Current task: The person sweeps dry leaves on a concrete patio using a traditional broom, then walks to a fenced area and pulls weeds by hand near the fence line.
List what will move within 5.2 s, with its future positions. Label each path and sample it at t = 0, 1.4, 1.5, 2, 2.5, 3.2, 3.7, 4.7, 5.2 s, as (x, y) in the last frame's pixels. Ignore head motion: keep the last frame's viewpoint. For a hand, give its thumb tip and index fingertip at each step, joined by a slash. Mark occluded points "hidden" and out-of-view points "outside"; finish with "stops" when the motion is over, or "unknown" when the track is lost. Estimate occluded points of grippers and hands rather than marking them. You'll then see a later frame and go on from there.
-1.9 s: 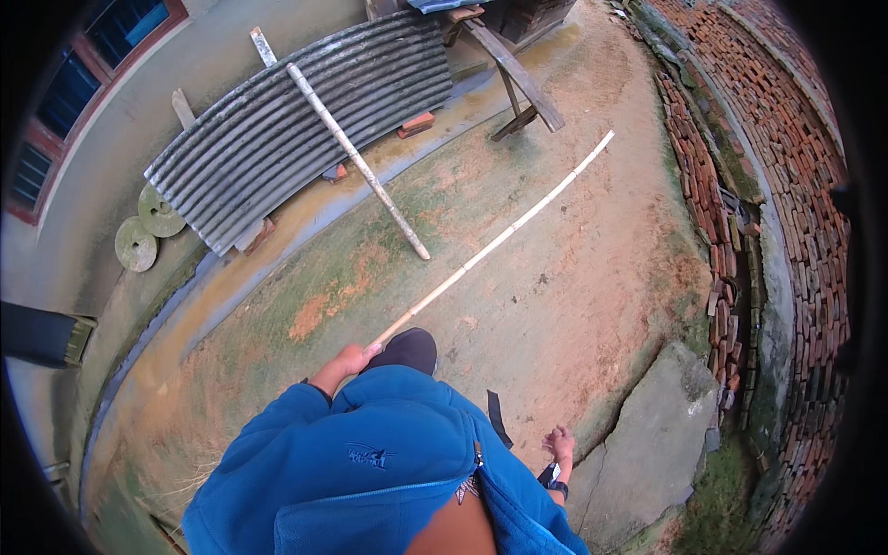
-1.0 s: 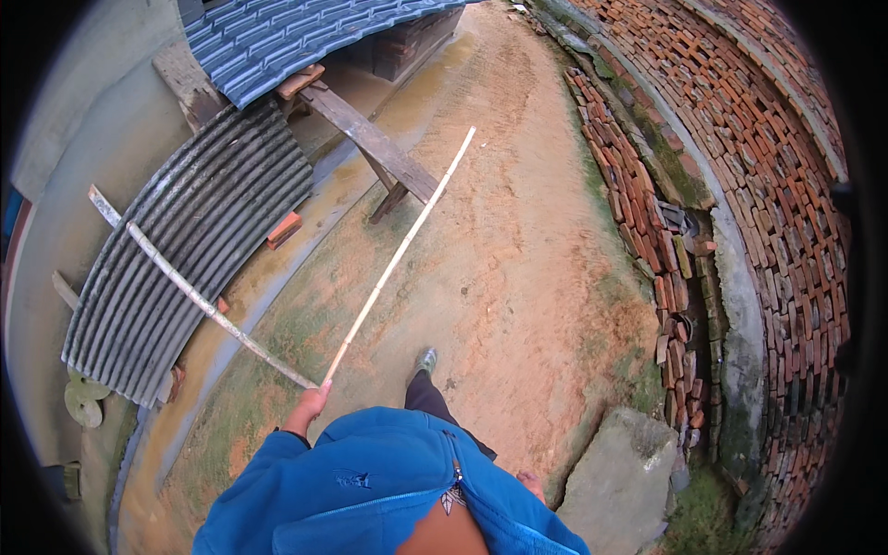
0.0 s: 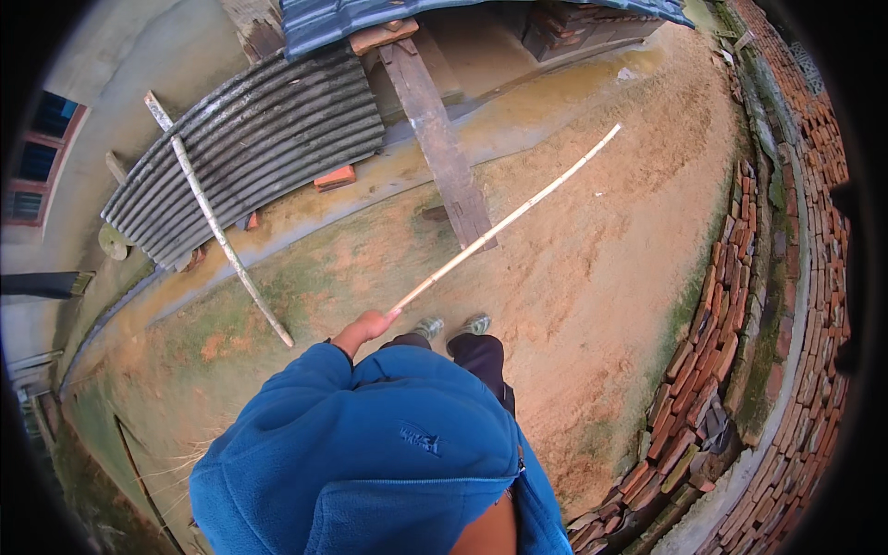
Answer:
long bamboo-handled twig broom: (479, 243) (571, 112) (575, 103) (588, 71) (607, 65) (664, 85) (674, 59) (680, 29) (675, 16)
left hand: (400, 312)/(380, 332) (532, 136)/(515, 153) (542, 124)/(524, 139) (557, 82)/(542, 94) (588, 63)/(574, 70) (636, 76)/(627, 82) (670, 65)/(664, 71) (684, 36)/(682, 41) (691, 29)/(692, 34)
right hand: (525, 460)/(525, 457) (652, 256)/(648, 258) (658, 245)/(653, 247) (677, 146)/(675, 147) (688, 155)/(686, 160) (725, 107)/(723, 107) (741, 116)/(739, 120) (717, 44)/(716, 45) (720, 42)/(719, 44)

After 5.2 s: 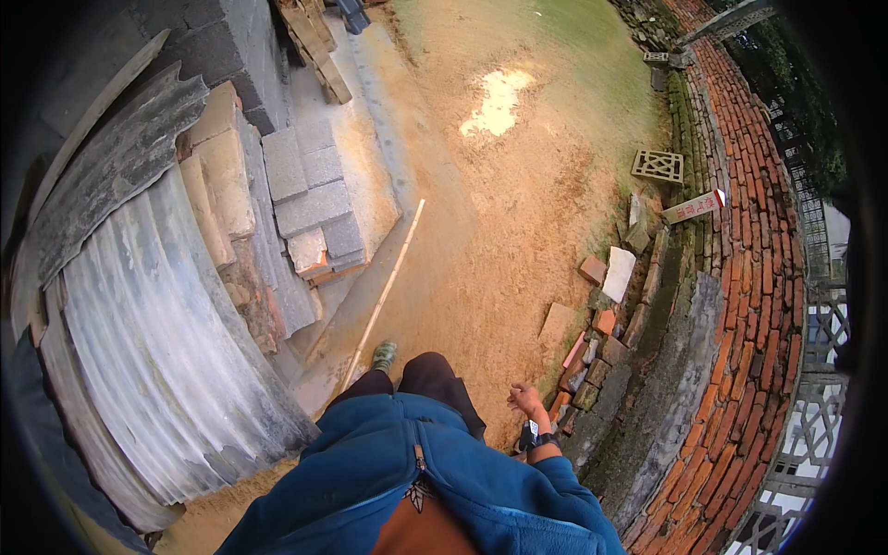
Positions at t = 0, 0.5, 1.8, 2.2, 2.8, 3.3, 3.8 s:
long bamboo-handled twig broom: (377, 308) (400, 262) (387, 46) (414, 5) outside outside outside
left hand: (335, 436)/(331, 451) (389, 385)/(388, 409) (388, 90)/(386, 111) (410, 28)/(411, 43) outside outside outside
right hand: (512, 388)/(511, 383) (524, 247)/(521, 247) (543, 104)/(540, 108) (515, 8)/(514, 10) outside outside outside

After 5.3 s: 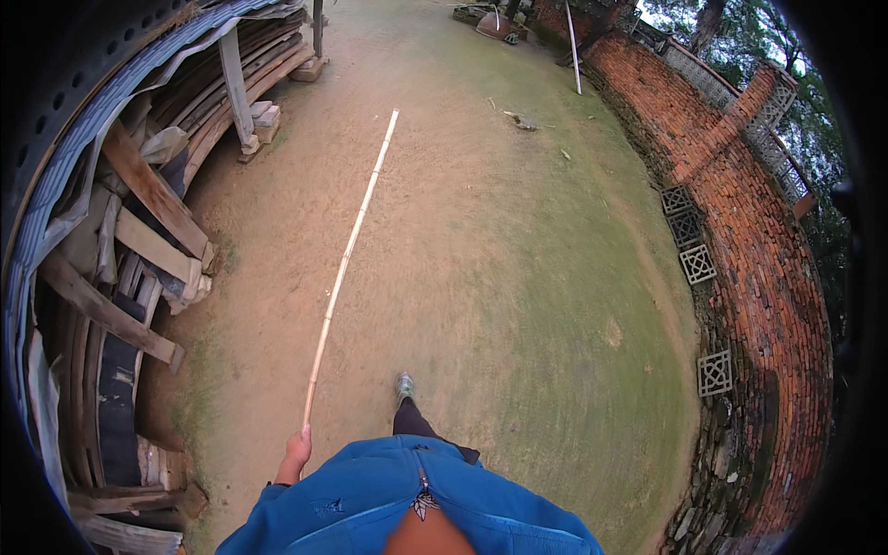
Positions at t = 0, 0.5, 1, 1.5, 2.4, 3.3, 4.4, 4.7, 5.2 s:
long bamboo-handled twig broom: (334, 294) (349, 195) (364, 125) (388, 93) (350, 101) (351, 79) (395, 99) (408, 78) (396, 46)
left hand: (307, 427)/(308, 442) (336, 308)/(335, 329) (358, 195)/(360, 210) (387, 138)/(386, 150) (354, 139)/(353, 136) (366, 143)/(366, 139) (388, 115)/(385, 119) (404, 101)/(400, 105) (401, 68)/(398, 72)
right hand: (527, 490)/(521, 495) (501, 225)/(500, 227) (518, 243)/(514, 248) (503, 149)/(502, 152) (471, 185)/(471, 189) (467, 199)/(470, 202) (510, 144)/(514, 146) (498, 130)/(503, 134) (454, 63)/(457, 65)

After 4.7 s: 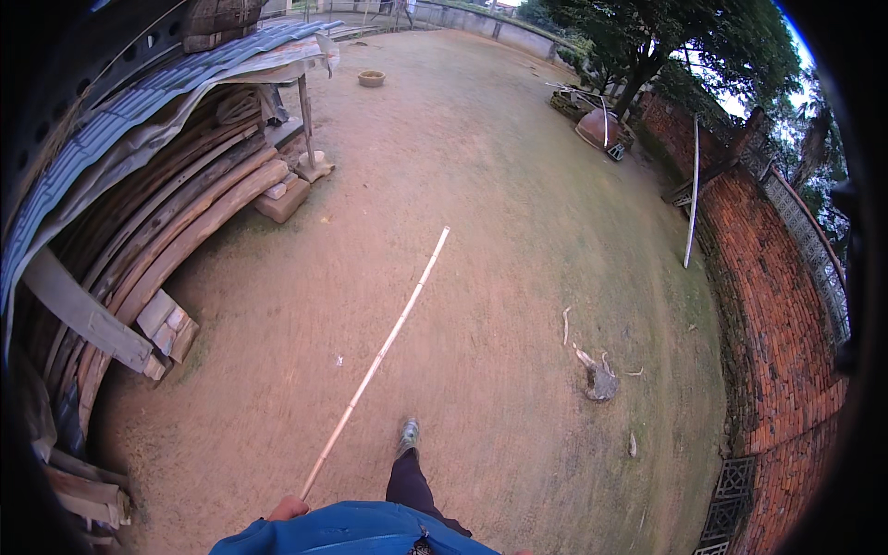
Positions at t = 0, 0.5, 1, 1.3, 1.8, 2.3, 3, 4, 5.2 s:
long bamboo-handled twig broom: (368, 379) (381, 243) (373, 167) (371, 130) (363, 109) (351, 78) (326, 65) (319, 50) (295, 26)
small scrap of debris: hidden hidden hidden hidden hidden hidden (379, 64) (346, 37) (326, 27)
left hand: (304, 515)/(302, 511) (334, 386)/(330, 389) (349, 266)/(346, 273) (361, 199)/(356, 207) (363, 155)/(360, 162) (359, 109)/(357, 114) (342, 85)/(340, 89) (321, 53)/(321, 55) (294, 22)/(294, 21)
right hand: (501, 547)/(506, 553) (502, 318)/(507, 321) (513, 261)/(517, 267) (501, 223)/(504, 228) (434, 117)/(436, 119) (454, 119)/(456, 121) (381, 63)/(382, 64) (348, 36)/(348, 37) (327, 26)/(327, 26)

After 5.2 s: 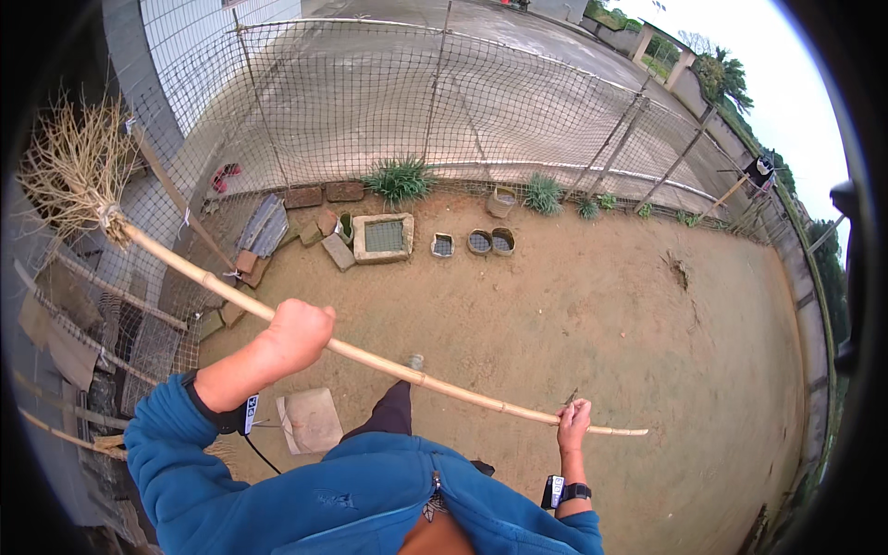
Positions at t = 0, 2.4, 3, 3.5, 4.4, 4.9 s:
long bamboo-handled twig broom: (340, 347) hidden hidden hidden (459, 67) (459, 67)
small scrap of debris: (570, 398) (446, 358) hidden hidden hidden hidden
right hand: (571, 410)/(573, 409) (443, 353)/(439, 353) (285, 370)/(281, 374) (393, 390)/(391, 388) (636, 415)/(632, 415) (694, 367)/(691, 367)

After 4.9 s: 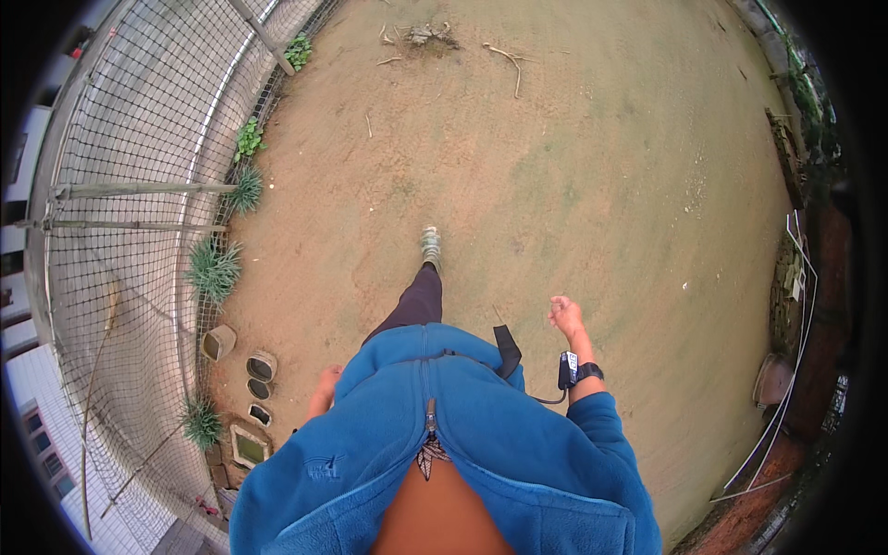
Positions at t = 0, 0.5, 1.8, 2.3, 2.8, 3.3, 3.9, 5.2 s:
left hand: (345, 369)/(346, 372) (370, 245)/(375, 250) (438, 46)/(442, 53) (326, 87)/(322, 98) (350, 17)/(353, 21) stops
right hand: (554, 307)/(551, 301) (573, 210)/(571, 212) outside outside (303, 48)/(297, 57) (304, 53)/(298, 62) (310, 55)/(308, 58) (307, 54)/(310, 55)

